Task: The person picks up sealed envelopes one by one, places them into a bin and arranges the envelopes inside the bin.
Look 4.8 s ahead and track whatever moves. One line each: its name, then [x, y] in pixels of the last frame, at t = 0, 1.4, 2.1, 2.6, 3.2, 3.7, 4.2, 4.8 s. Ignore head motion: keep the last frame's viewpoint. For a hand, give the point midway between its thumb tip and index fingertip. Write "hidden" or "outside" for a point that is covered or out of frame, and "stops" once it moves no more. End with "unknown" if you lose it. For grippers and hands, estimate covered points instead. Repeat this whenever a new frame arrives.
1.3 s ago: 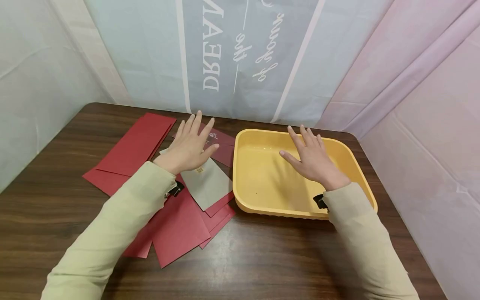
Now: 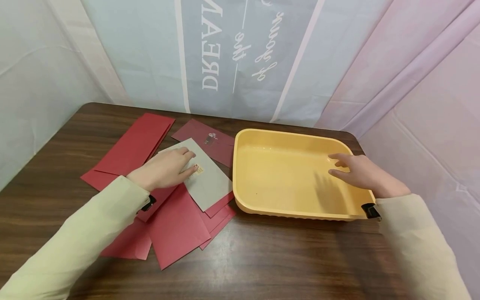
red envelope: [111, 179] [111, 179] [111, 179] [111, 179] [111, 179] [111, 179] [128, 177] [131, 176]
left hand: [196, 163] [185, 171] [184, 173] [178, 173] [169, 174] [150, 175] [144, 179] [152, 181]
right hand: [334, 165] [362, 166] [362, 170] stops

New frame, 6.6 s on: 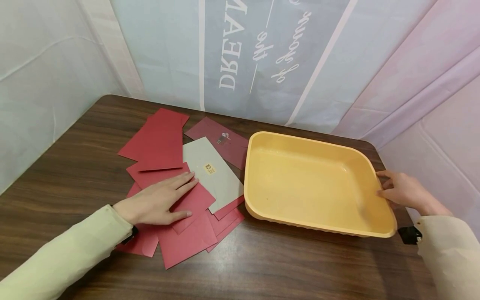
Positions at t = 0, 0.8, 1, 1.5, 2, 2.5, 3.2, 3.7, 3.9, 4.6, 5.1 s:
red envelope: [169, 188] [173, 188] [176, 186] [170, 180] [167, 178] [178, 178] [180, 176] [180, 176] [181, 176] [178, 176] [184, 175]
red envelope: [162, 142] [168, 142] [175, 141] [191, 139] [192, 139] [206, 141] [216, 142] stops
left hand: [195, 198] [188, 189] [190, 191] [182, 195] [179, 186] [181, 192] [178, 186] [159, 163] [157, 164] [153, 164] [155, 156]

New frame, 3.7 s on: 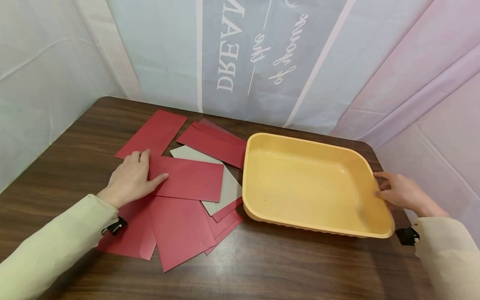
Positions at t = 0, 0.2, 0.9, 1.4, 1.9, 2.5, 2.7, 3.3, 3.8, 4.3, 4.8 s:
red envelope: [179, 178] [179, 178] [176, 178] [182, 177] [187, 176] [182, 166] [183, 159] [186, 143] [205, 146] [233, 149] [254, 156]
left hand: [157, 165] [155, 166] [150, 166] [153, 158] [153, 155] [149, 138] [147, 131] [145, 120] [167, 119] [198, 125] [229, 136]

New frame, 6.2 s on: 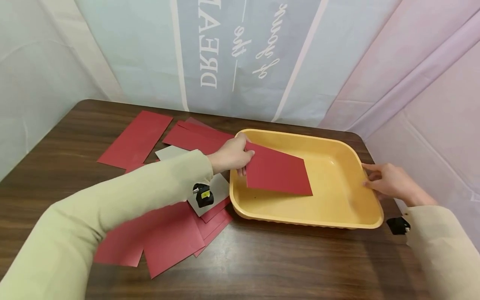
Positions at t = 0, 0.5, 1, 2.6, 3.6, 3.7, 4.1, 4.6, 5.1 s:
red envelope: [277, 170] [280, 174] [283, 176] stops
red envelope: [169, 227] [169, 227] [169, 227] [169, 227] [169, 227] [169, 227] [169, 227] [148, 223] [155, 225]
left hand: [257, 149] [251, 153] [256, 162] [258, 159] [196, 149] [191, 152] [179, 165] [166, 188] [163, 196]

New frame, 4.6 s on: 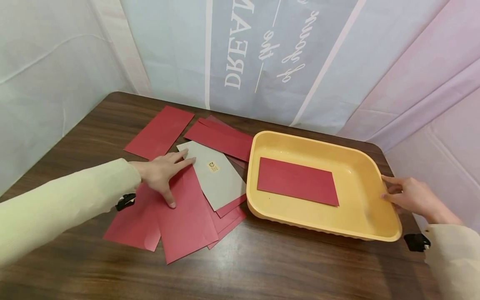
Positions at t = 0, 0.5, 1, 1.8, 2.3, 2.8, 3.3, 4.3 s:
red envelope: [184, 209] [190, 212] [197, 208] [195, 205] [193, 201] [189, 200] stops
left hand: [188, 182] [185, 189] [184, 192] [176, 187] [174, 186] [168, 190] [163, 189] [157, 181]

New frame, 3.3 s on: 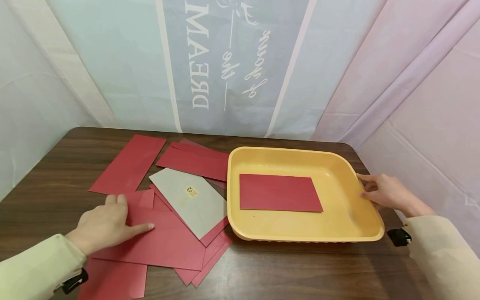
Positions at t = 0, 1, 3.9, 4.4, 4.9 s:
red envelope: [150, 237] [153, 236] hidden [186, 195] [217, 184]
left hand: [135, 222] [128, 215] unknown

